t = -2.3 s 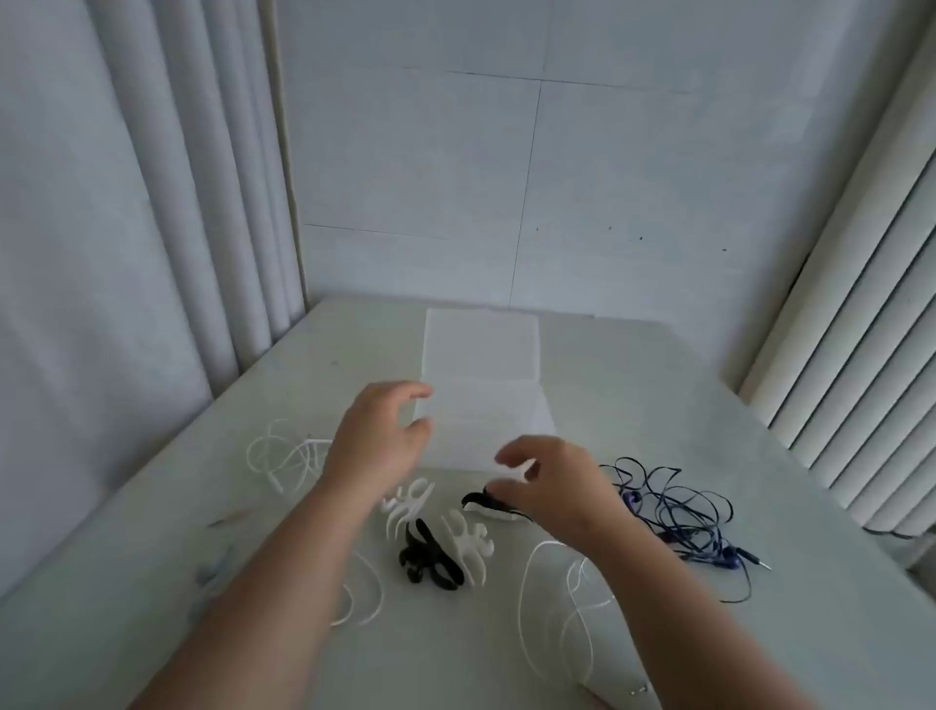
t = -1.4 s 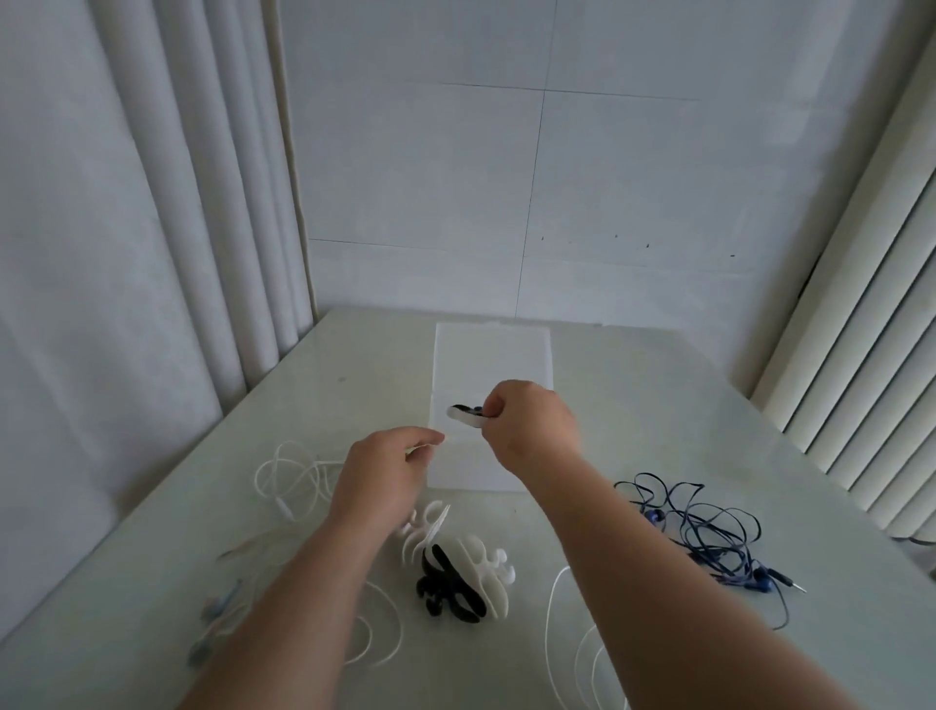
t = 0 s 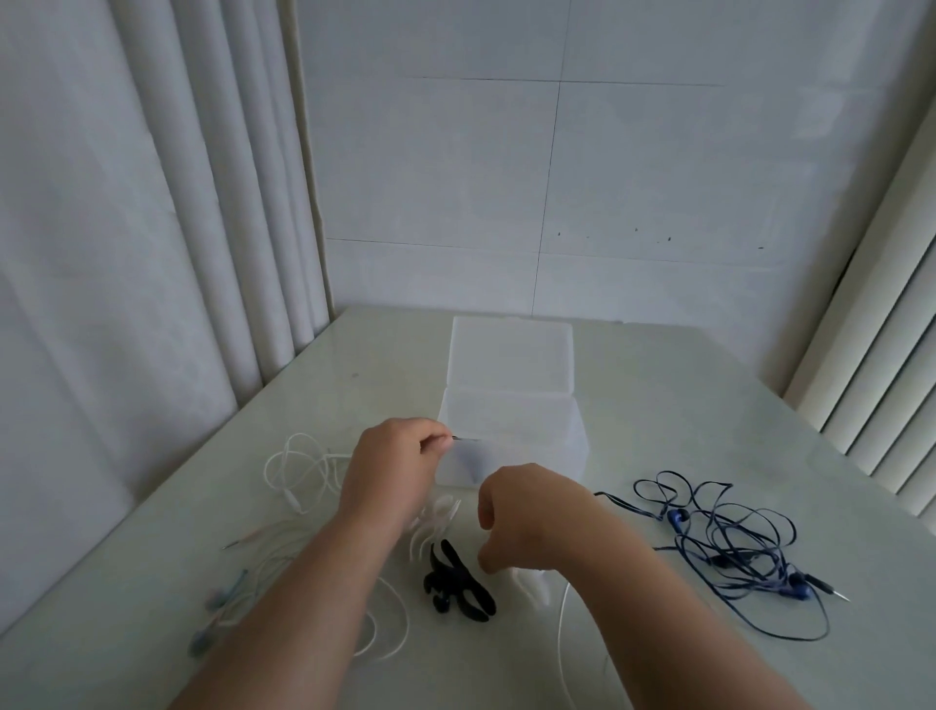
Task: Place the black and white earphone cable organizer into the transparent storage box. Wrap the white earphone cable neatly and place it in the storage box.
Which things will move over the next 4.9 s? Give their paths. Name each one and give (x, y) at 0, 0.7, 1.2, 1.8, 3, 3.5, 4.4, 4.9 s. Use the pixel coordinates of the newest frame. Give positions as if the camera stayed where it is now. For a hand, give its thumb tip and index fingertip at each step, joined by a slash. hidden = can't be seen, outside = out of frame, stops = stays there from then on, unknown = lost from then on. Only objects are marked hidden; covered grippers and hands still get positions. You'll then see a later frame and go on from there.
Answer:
white cable organizer: (433, 524) (433, 524) (433, 524) (510, 409) (491, 442) stops
black and white cable organizer: (459, 583) (459, 583) (459, 583) (459, 583) (501, 398) (482, 418) stops
white earphones with pink remote: (573, 651) (573, 651) (573, 651) (573, 651) (573, 651) (573, 651) (636, 655) (571, 580)
left hand: (444, 433)/(449, 435) (441, 434)/(451, 429) (439, 435)/(453, 429) (437, 440)/(452, 433) (440, 439)/(453, 431) (482, 448)/(481, 451) (511, 507)/(508, 523) (407, 402)/(407, 405)
right hand: (483, 548)/(489, 521) (503, 419)/(489, 414) (450, 507)/(429, 479) (531, 412)/(534, 413) (514, 413)/(518, 413) (532, 402)/(515, 402) (542, 441)/(518, 451) (506, 529)/(501, 510)

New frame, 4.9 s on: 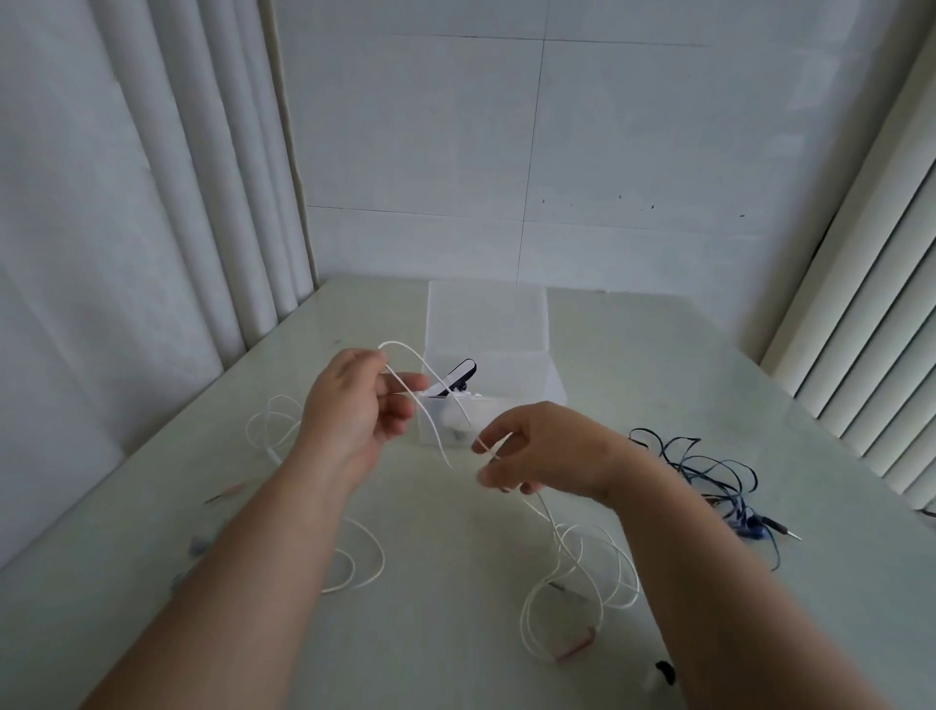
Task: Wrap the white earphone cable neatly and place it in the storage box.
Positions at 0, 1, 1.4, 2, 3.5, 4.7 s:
white earphones with pink remote: (519, 490) (544, 457) (551, 463) (546, 463) (527, 426) (524, 440)
left hand: (385, 359)/(384, 362) (507, 450)/(482, 432) (467, 396)/(450, 400) (457, 381)/(455, 403) (411, 354)/(422, 374) (460, 379)/(467, 350)
right hand: (481, 477)/(477, 462) (523, 369)/(506, 406) (516, 402)/(502, 421) (515, 398)/(506, 421) (546, 362)/(550, 388) (517, 389)/(521, 396)

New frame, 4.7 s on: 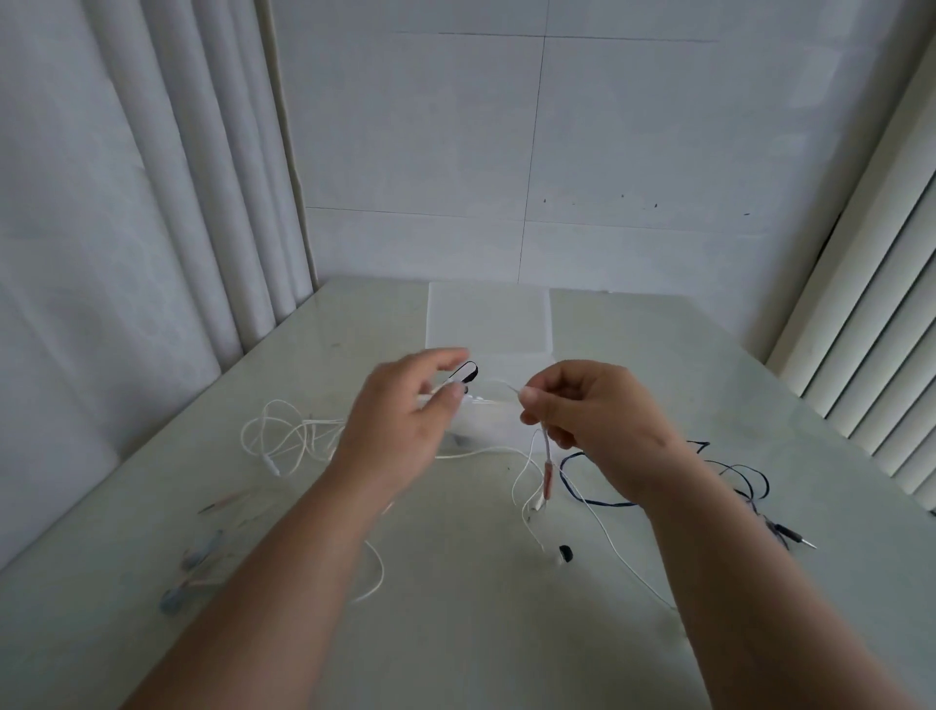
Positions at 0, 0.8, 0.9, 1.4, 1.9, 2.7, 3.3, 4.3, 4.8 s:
white earphones with pink remote: (531, 451) (534, 399) (540, 415) (519, 427) (518, 427) (496, 434) (500, 434) (483, 437) (470, 425)
left hand: (461, 383)/(469, 353) (357, 334)/(380, 351) (368, 338)/(382, 344) (491, 387)/(508, 394) (510, 417)/(501, 429) (476, 387)/(490, 400) (473, 377)/(492, 392) (468, 368)/(478, 399) (443, 381)/(450, 384)
right hand: (520, 393)/(525, 401) (563, 373)/(561, 390) (565, 365)/(563, 383) (545, 368)/(539, 383) (539, 367)/(533, 387) (553, 379)/(538, 373) (546, 381)/(536, 395) (536, 394)/(532, 406) (529, 435)/(540, 448)

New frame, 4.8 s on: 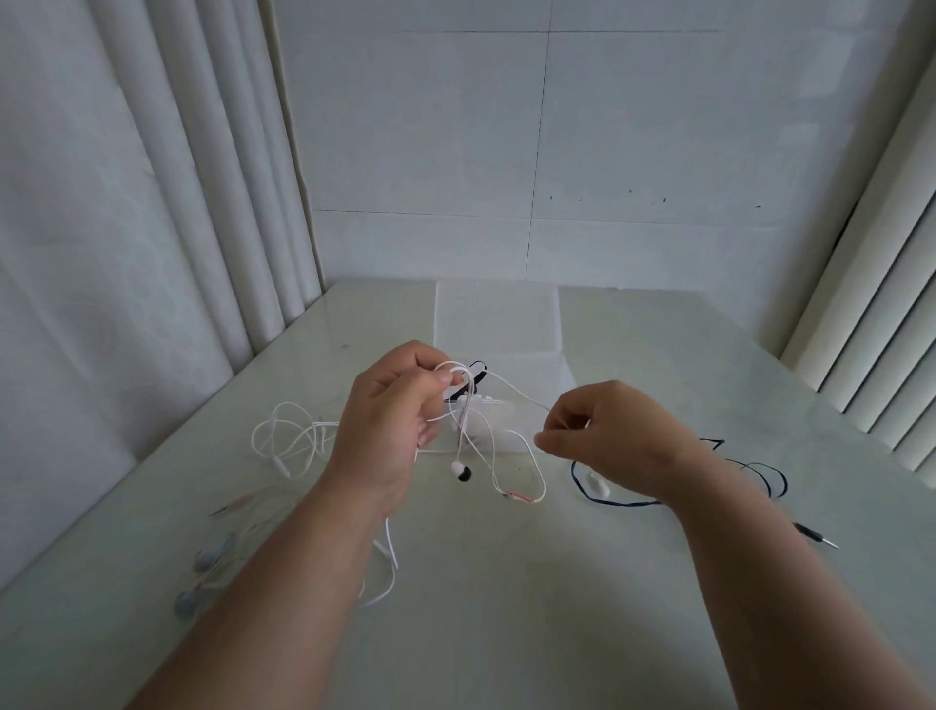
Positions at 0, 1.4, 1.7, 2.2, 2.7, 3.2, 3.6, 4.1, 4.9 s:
white earphones with pink remote: (480, 425) (472, 433) (473, 434) (475, 431) (479, 433) (489, 439) (494, 437) (500, 436) (506, 443)
left hand: (452, 381)/(459, 384) (444, 422)/(460, 372) (448, 423)/(466, 368) (460, 423)/(479, 360) (466, 420)/(487, 363) (480, 428)/(503, 363) (482, 438)/(509, 370) (473, 446)/(518, 378) (467, 437)/(513, 370)
right hand: (540, 434)/(551, 447) (595, 325)/(586, 346) (629, 352)/(597, 338) (556, 363)/(536, 364) (550, 379)/(546, 370) (508, 397)/(513, 391) (490, 403)/(518, 385) (494, 414)/(509, 410) (513, 405)/(509, 395)

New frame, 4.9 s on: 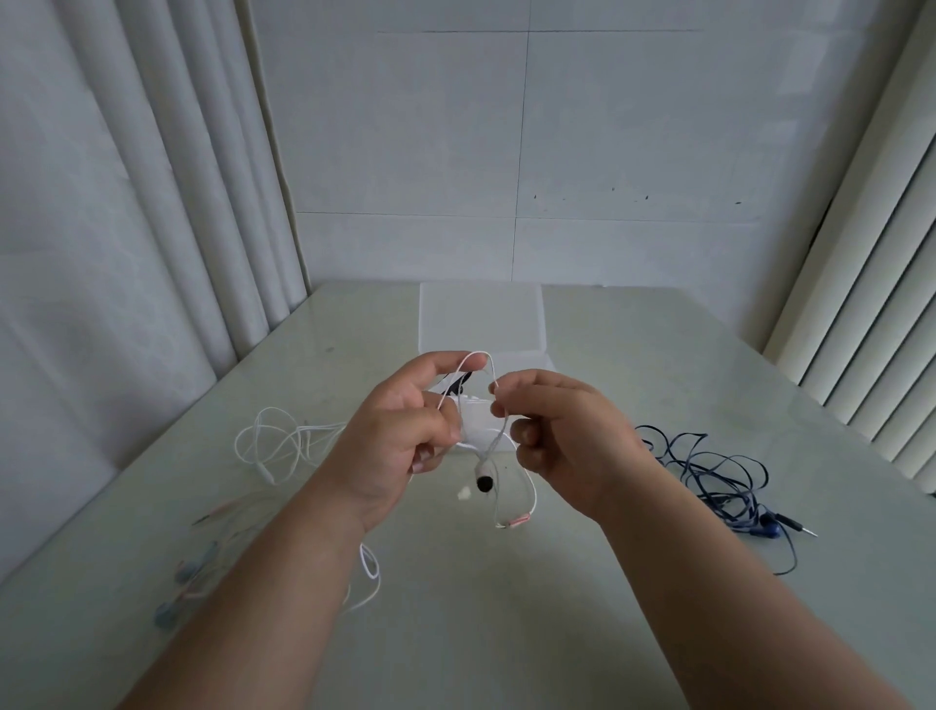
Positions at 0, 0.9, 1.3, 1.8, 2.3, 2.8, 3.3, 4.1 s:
white earphones with pink remote: (490, 444) (491, 441) (487, 438) (511, 449) (506, 440) (508, 449) (478, 450) (487, 440)
left hand: (450, 438)/(494, 370) (450, 429)/(489, 368) (448, 406)/(469, 347) (454, 397)/(467, 398) (451, 389)/(471, 380) (490, 436)/(473, 415) (453, 415)/(446, 439) (433, 403)/(440, 423)
right hand: (496, 405)/(492, 395) (522, 357)/(506, 369) (529, 386)/(517, 416) (528, 424)/(514, 451) (554, 425)/(524, 428) (518, 407)/(494, 409) (506, 438)/(501, 455) (550, 421)/(536, 436)

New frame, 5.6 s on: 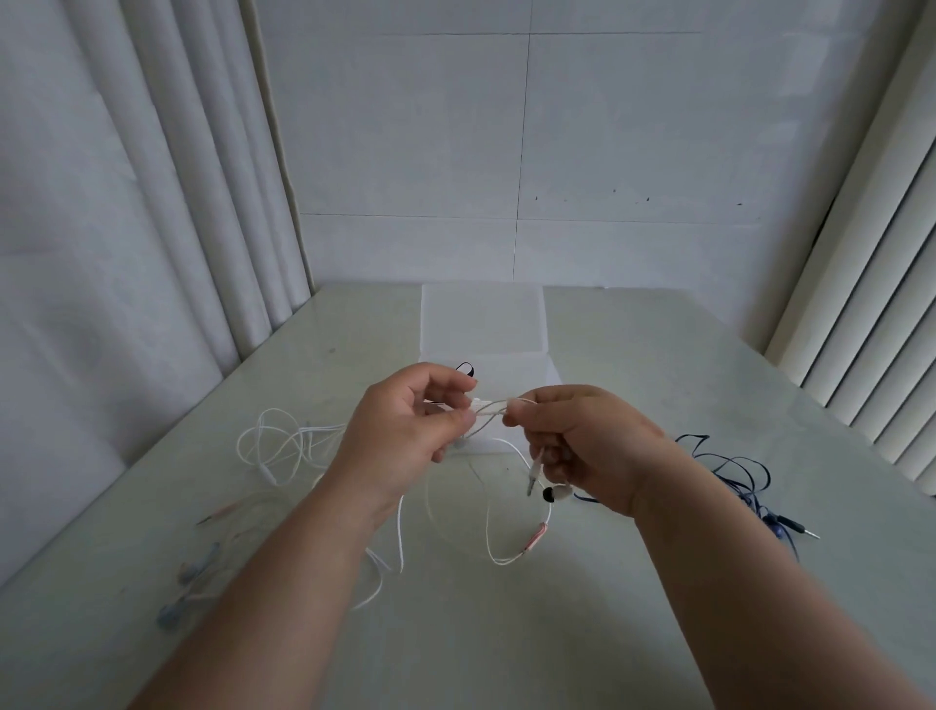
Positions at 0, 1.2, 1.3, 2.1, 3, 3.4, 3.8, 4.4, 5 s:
white earphones with pink remote: (493, 432) (461, 364) (467, 374) (457, 364) (448, 415) (445, 414) (435, 415) (494, 400) (441, 334)
left hand: (473, 421)/(476, 387) (396, 354)/(389, 374) (396, 358)/(397, 367) (374, 356)/(379, 363) (366, 365)/(368, 354) (363, 368)/(371, 352) (370, 362)/(375, 352) (461, 403)/(452, 417) (406, 355)/(416, 356)
right hand: (508, 410)/(507, 429) (586, 348)/(560, 370) (566, 358)/(548, 378) (568, 394)/(581, 396) (546, 402)/(520, 401) (523, 446)/(516, 483) (545, 464)/(526, 466) (631, 313)/(616, 346) (564, 379)/(560, 403)

